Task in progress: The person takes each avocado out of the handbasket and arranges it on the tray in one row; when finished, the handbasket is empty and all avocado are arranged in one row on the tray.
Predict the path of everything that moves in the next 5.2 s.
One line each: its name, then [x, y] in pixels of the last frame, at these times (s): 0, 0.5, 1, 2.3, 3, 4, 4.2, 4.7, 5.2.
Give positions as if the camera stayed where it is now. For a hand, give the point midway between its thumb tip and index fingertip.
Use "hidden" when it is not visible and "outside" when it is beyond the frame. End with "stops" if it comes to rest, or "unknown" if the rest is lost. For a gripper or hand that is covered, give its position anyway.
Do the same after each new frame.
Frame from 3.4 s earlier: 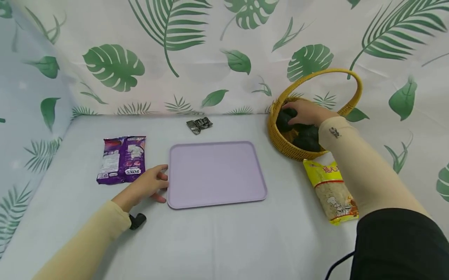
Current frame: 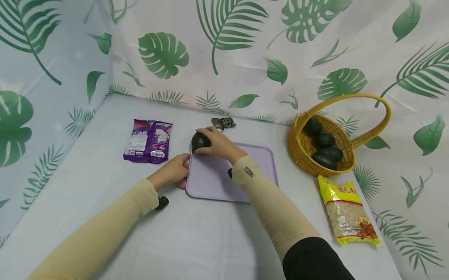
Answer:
dark green avocado: [331, 153] [331, 153] [331, 153] [331, 153] [329, 153] [329, 137] [330, 137] [319, 137] [266, 139]
right hand: [204, 140] [207, 140] [213, 137] [337, 140] [328, 150] [337, 137] [337, 136] [320, 135] [269, 140]

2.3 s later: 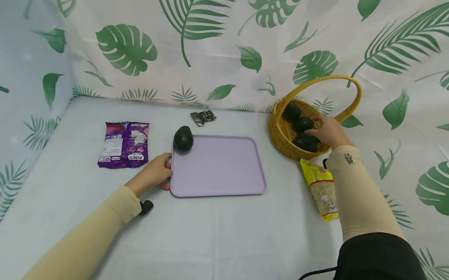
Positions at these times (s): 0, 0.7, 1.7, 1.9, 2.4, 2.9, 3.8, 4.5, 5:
dark green avocado: [309, 137] [308, 138] [306, 122] [307, 122] [296, 123] [245, 130] [203, 143] stops
right hand: [314, 125] [307, 135] [315, 122] [314, 120] [298, 121] [248, 131] [207, 143] [205, 143] [211, 139]

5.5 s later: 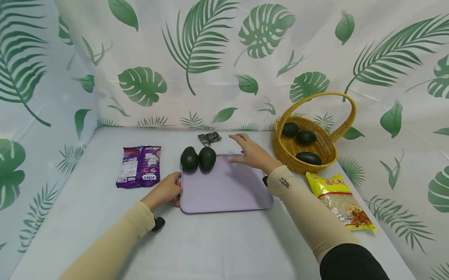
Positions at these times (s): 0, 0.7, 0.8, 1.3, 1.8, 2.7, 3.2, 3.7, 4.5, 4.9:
dark green avocado: [309, 158] [306, 157] [306, 157] [304, 157] [303, 152] [303, 149] [301, 141] [268, 137] [224, 156] [224, 159]
right hand: [236, 147] [288, 140] [299, 140] [313, 154] [308, 153] [305, 149] [302, 138] [271, 138] [228, 156] [228, 159]

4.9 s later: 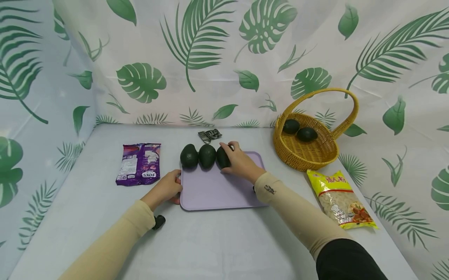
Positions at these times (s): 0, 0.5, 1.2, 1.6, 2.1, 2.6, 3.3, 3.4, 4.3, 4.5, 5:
dark green avocado: [307, 135] [307, 135] [307, 135] [307, 135] [307, 135] [304, 134] [303, 133] [302, 133] [305, 126] stops
right hand: [228, 156] [229, 156] [243, 145] [276, 136] [310, 123] [312, 131] [309, 134] [309, 134] [309, 127] [310, 124] [306, 124]

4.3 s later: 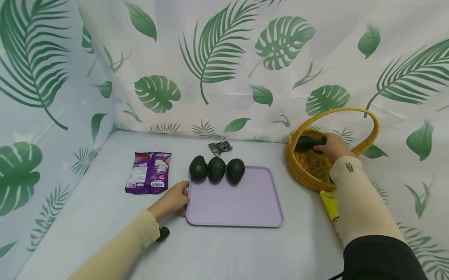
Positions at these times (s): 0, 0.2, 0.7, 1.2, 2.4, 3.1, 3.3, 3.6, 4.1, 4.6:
dark green avocado: [320, 142] [322, 142] [321, 144] [274, 160] [252, 169] stops
right hand: [324, 143] [325, 140] [321, 141] [278, 160] [261, 168] [287, 157] [298, 153] [312, 142] [313, 136] [304, 137]

